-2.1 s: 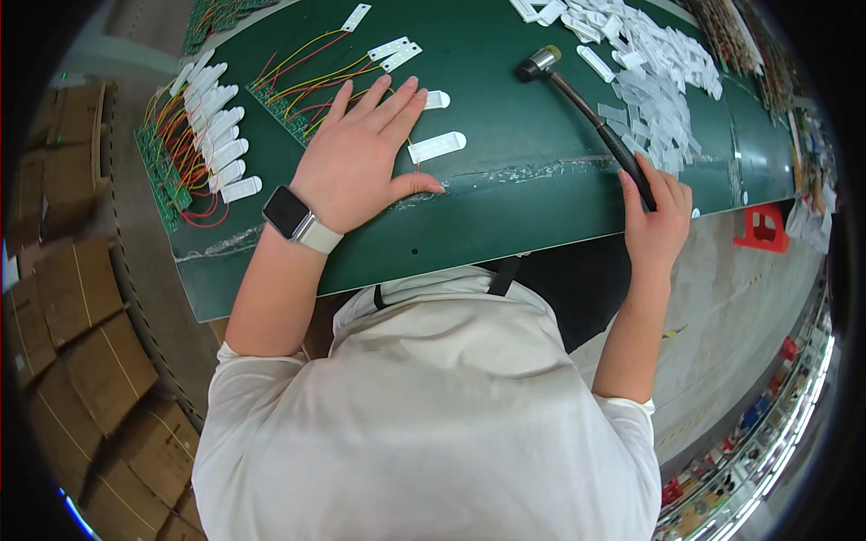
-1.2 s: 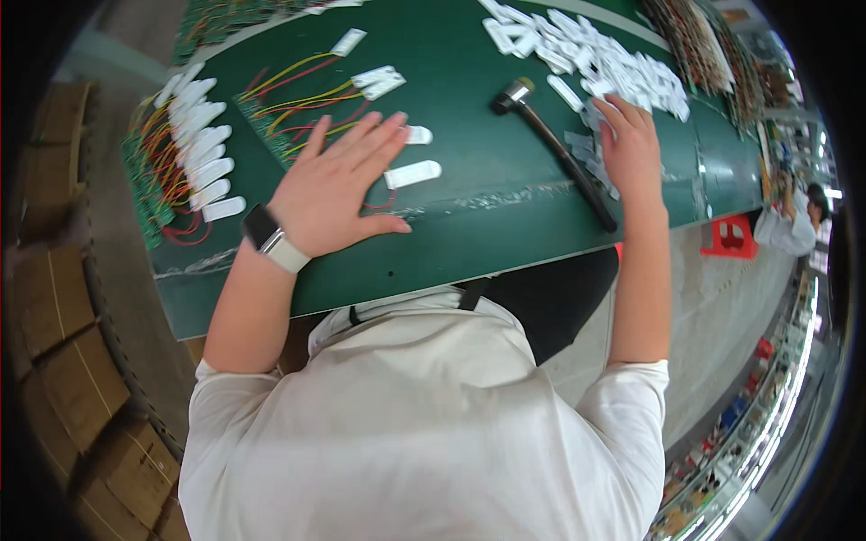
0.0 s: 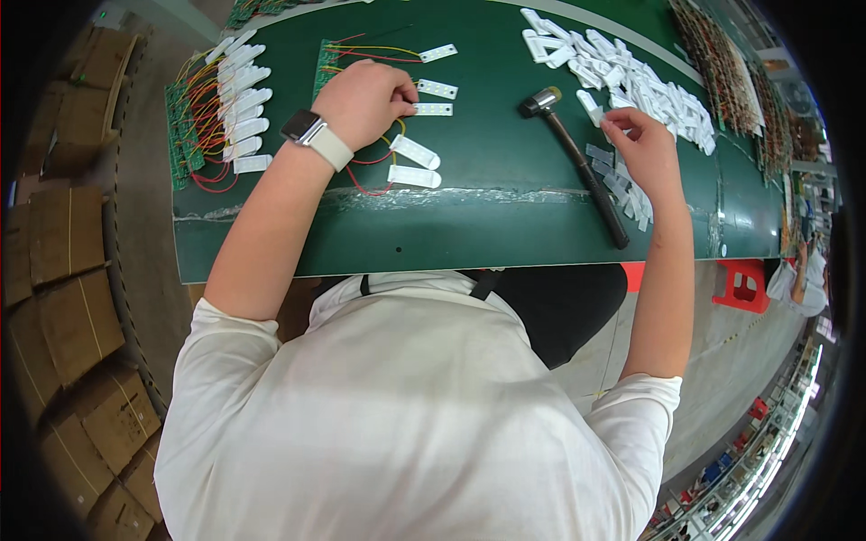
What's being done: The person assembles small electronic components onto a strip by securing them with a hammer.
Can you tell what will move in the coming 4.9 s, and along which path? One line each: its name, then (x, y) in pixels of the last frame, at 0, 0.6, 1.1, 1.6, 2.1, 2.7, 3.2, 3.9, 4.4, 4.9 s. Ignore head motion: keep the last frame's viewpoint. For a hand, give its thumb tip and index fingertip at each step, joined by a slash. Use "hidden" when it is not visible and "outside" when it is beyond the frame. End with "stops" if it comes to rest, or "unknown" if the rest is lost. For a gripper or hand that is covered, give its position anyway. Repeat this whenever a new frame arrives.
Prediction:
small white wired LED board: (433, 110) (431, 70) (436, 108) (440, 104) (436, 79) (436, 91) (445, 92) (435, 88) (439, 109) (443, 112)
white plastic housing: (590, 107) (590, 107) (588, 107) (600, 116) (543, 97) (456, 127) (456, 127) (458, 124) (447, 113) (448, 113)
left hand: (407, 108)/(405, 98) (404, 84)/(408, 68) (385, 73)/(393, 56) (405, 103)/(404, 94) (400, 80)/(396, 78) (398, 88)/(408, 75) (408, 84)/(409, 73) (408, 95)/(409, 87) (412, 111)/(409, 103) (418, 113)/(412, 103)
right hand: (606, 124)/(608, 118) (579, 111)/(585, 96) (592, 115)/(590, 84) (593, 120)/(599, 111) (537, 95)/(547, 72) (448, 112)/(462, 91) (450, 109)/(464, 109) (473, 130)/(466, 102) (459, 123)/(453, 80) (452, 123)/(448, 98)

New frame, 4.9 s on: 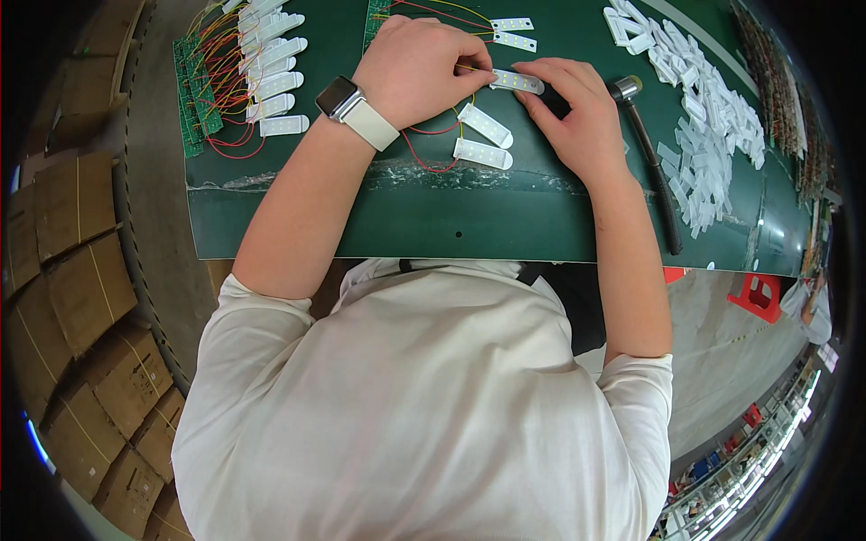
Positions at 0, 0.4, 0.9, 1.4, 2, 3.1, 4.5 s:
small white wired LED board: (516, 81) (515, 79) (515, 79) (519, 81) (505, 78) stops
white plastic housing: (518, 83) (517, 80) (517, 81) (522, 82) (506, 78) stops
left hand: (484, 77)/(477, 65) (487, 73)/(475, 61) (489, 68)/(483, 58) (497, 73)/(497, 65) (474, 61)/(464, 57) (474, 77)/(491, 55) (481, 78)/(490, 45)

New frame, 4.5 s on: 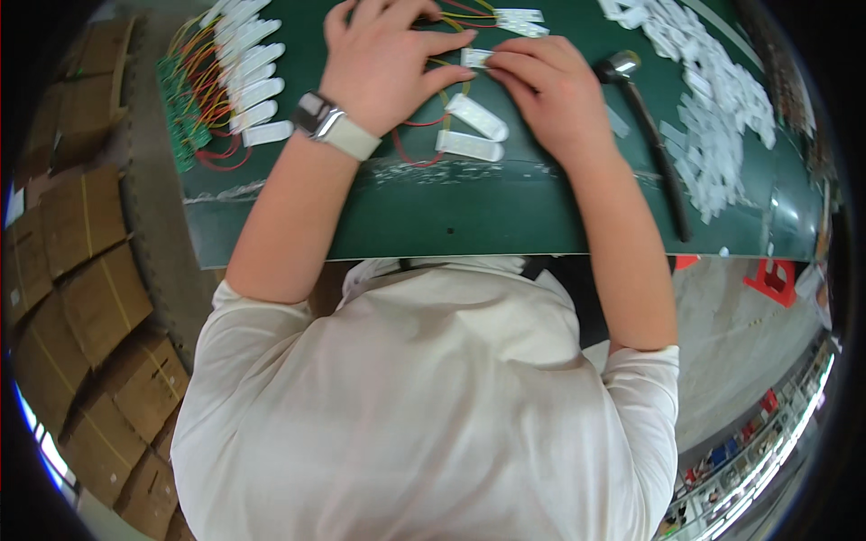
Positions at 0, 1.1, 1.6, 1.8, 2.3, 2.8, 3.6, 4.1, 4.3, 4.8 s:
translucent plastic cover: (617, 122) (604, 111) (602, 109) (589, 106) (501, 60) (498, 61) (536, 75) (492, 58) stops
right hand: (492, 73)/(492, 60) (598, 116)/(609, 103) (601, 117)/(609, 106) (592, 114)/(598, 102) (512, 69)/(519, 47) (503, 71)/(518, 51) (547, 85)/(554, 68) (506, 68)/(509, 50) stops

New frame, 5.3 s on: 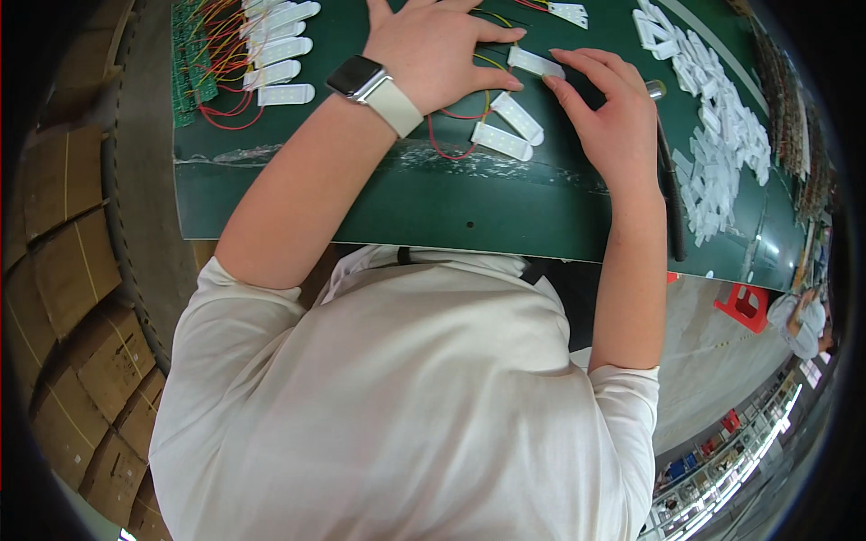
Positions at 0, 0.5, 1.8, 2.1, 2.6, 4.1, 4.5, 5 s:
black-handled hammer: (668, 162) (659, 146) (585, 136) (604, 136) (643, 157) (688, 142) stops
small white wired LED board: (568, 16) (568, 16) (568, 16) (568, 16) (568, 16) (568, 16) outside outside
white plastic housing: hidden hidden hidden hidden hidden hidden (679, 77) (695, 84)
right hand: (552, 81)/(557, 56) (664, 198)/(681, 193) (620, 195)/(599, 199) (617, 204)/(599, 200) (641, 207)/(649, 195) (666, 167)/(680, 157) (671, 80)/(677, 65) (676, 84)/(685, 67)

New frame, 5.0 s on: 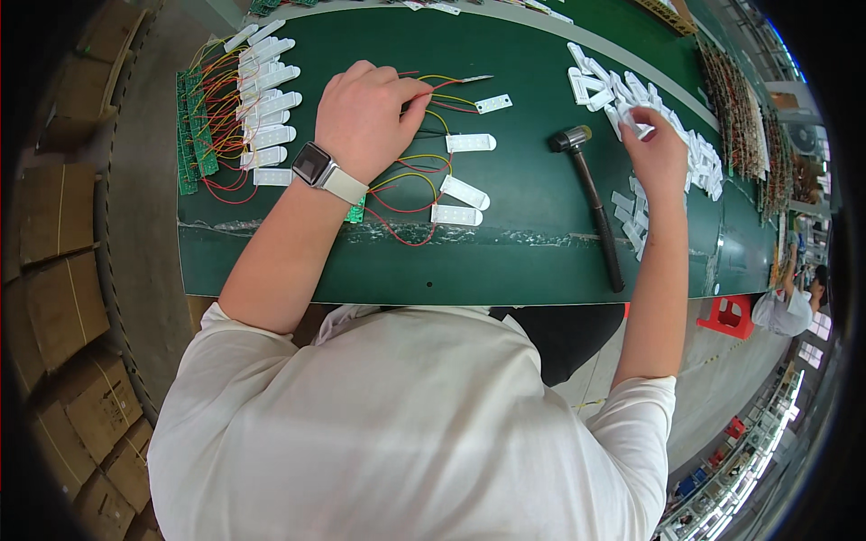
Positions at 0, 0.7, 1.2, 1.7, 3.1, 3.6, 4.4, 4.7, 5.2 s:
small white wired LED board: (475, 80) (500, 91) (487, 91) (495, 119) (474, 118) (468, 116) (461, 114) stops
small white wired LED board: (494, 104) (494, 104) (494, 104) (494, 104) (494, 104) (494, 104) (494, 104) (494, 104) (476, 79)
white plastic housing: (639, 127) (582, 121) (499, 124) (494, 121) (474, 118) (467, 115) stops
left hand: (421, 96)/(423, 88) (429, 100)/(434, 91) (425, 98)/(430, 90) (429, 123)/(436, 115) (442, 124)/(451, 105) (445, 126)/(455, 99) (450, 125)/(454, 99) (454, 124)/(449, 101) (453, 131)/(452, 97)
right hand: (621, 131)/(630, 113) (564, 121)/(578, 93) (501, 135)/(518, 116) (501, 131)/(514, 114) (494, 135)/(479, 120) (488, 134)/(472, 118) (484, 134)/(468, 118) (487, 135)/(471, 118) (478, 126)/(473, 115)

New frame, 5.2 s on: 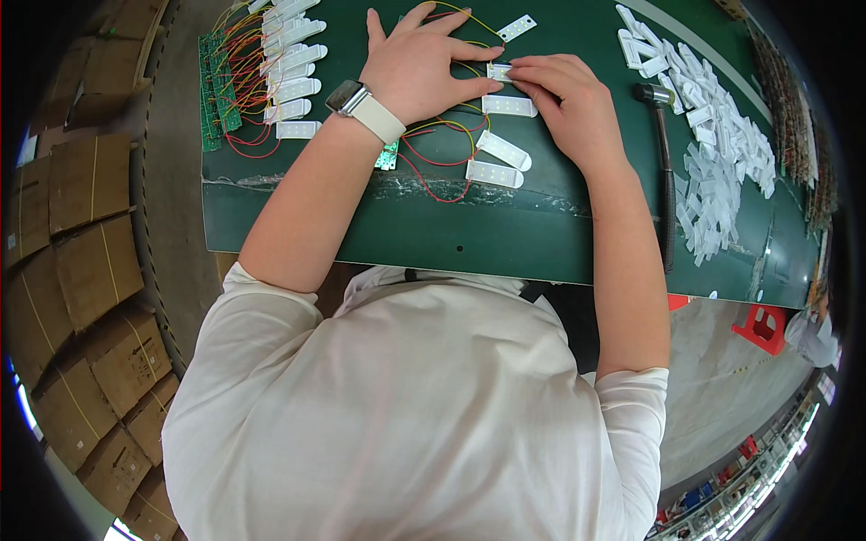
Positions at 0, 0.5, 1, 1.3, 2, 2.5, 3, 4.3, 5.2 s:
translucent plastic cover: hidden hidden hidden hidden hidden (730, 188) (740, 181) (608, 118) (528, 69)
left hand: (495, 86)/(494, 52) (493, 86)/(488, 51) (480, 88)/(484, 49) (475, 84)/(482, 46) (472, 82)/(482, 45) (473, 84)/(484, 47) (472, 82)/(482, 44) (496, 85)/(497, 49) (498, 90)/(496, 50)
right hand: (522, 83)/(517, 71) (520, 83)/(517, 70) (552, 88)/(553, 75) (716, 174)/(723, 164) (716, 180)/(721, 178) (726, 192)/(736, 183) (734, 187)/(744, 178) (602, 124)/(608, 108) (521, 77)/(528, 60)

